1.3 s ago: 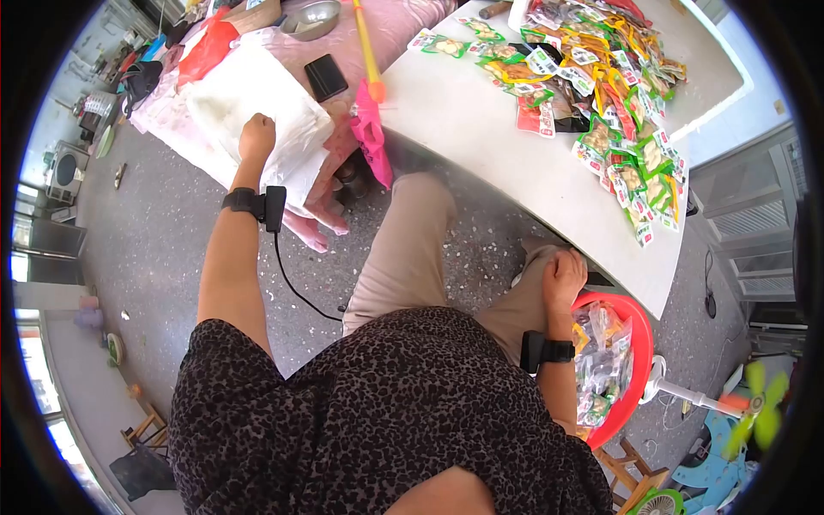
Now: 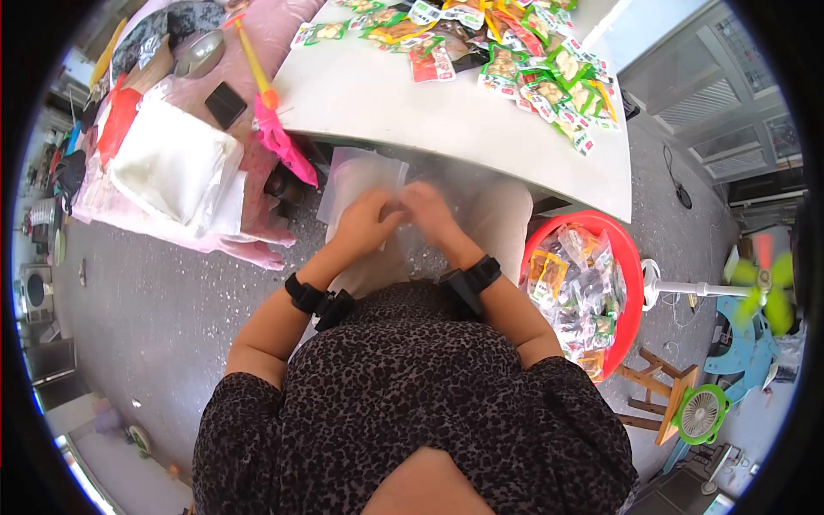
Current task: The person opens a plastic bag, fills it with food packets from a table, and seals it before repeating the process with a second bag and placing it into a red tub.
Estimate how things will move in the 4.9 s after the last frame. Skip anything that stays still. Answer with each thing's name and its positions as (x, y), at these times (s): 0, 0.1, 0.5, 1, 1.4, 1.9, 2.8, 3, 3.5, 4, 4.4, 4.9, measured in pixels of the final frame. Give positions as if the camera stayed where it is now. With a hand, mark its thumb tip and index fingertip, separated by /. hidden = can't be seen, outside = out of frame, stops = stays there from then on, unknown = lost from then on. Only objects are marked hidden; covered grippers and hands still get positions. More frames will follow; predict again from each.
clear plastic bag: (363, 191) (363, 189) (361, 189) (368, 184) (351, 178) (345, 81) (359, 96) (360, 95) (366, 101) (371, 101) (368, 99) (366, 96)
green food packet: (543, 94) (543, 94) (543, 94) (543, 94) (543, 94) (543, 94) (543, 89) (525, 95) (455, 123) (429, 115) (391, 95) (391, 95)
left hand: (399, 215)/(393, 207) (396, 212)/(391, 210) (393, 208)/(389, 213) (369, 196)/(367, 199) (376, 193)/(366, 170) (366, 106)/(367, 97) (409, 120)/(406, 119) (413, 119)/(408, 117) (419, 120)/(416, 120) (423, 117)/(419, 115) (416, 124)/(415, 120) (416, 127)/(415, 128)
right hand: (402, 192)/(398, 197) (404, 191)/(399, 197) (395, 195)/(391, 198) (404, 193)/(401, 198) (379, 182)/(377, 187) (409, 101)/(405, 101) (559, 88)/(557, 88) (548, 103)/(546, 95) (477, 121)/(475, 116) (451, 122)/(448, 123) (469, 100)/(473, 89) (501, 85)/(499, 76)

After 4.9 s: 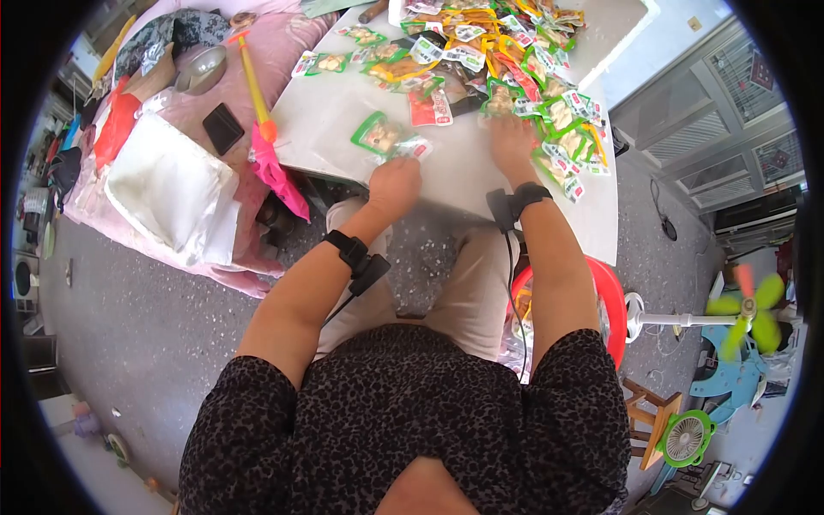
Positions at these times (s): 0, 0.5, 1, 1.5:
green food packet: (498, 102) (513, 116) (498, 152) (482, 172)
left hand: (412, 174)/(411, 175) (413, 175)/(410, 174) (415, 172)/(412, 170) (425, 159)/(423, 158)
right hand: (497, 131)/(496, 121) (521, 132)/(519, 119) (518, 170)/(521, 162) (516, 177)/(512, 169)

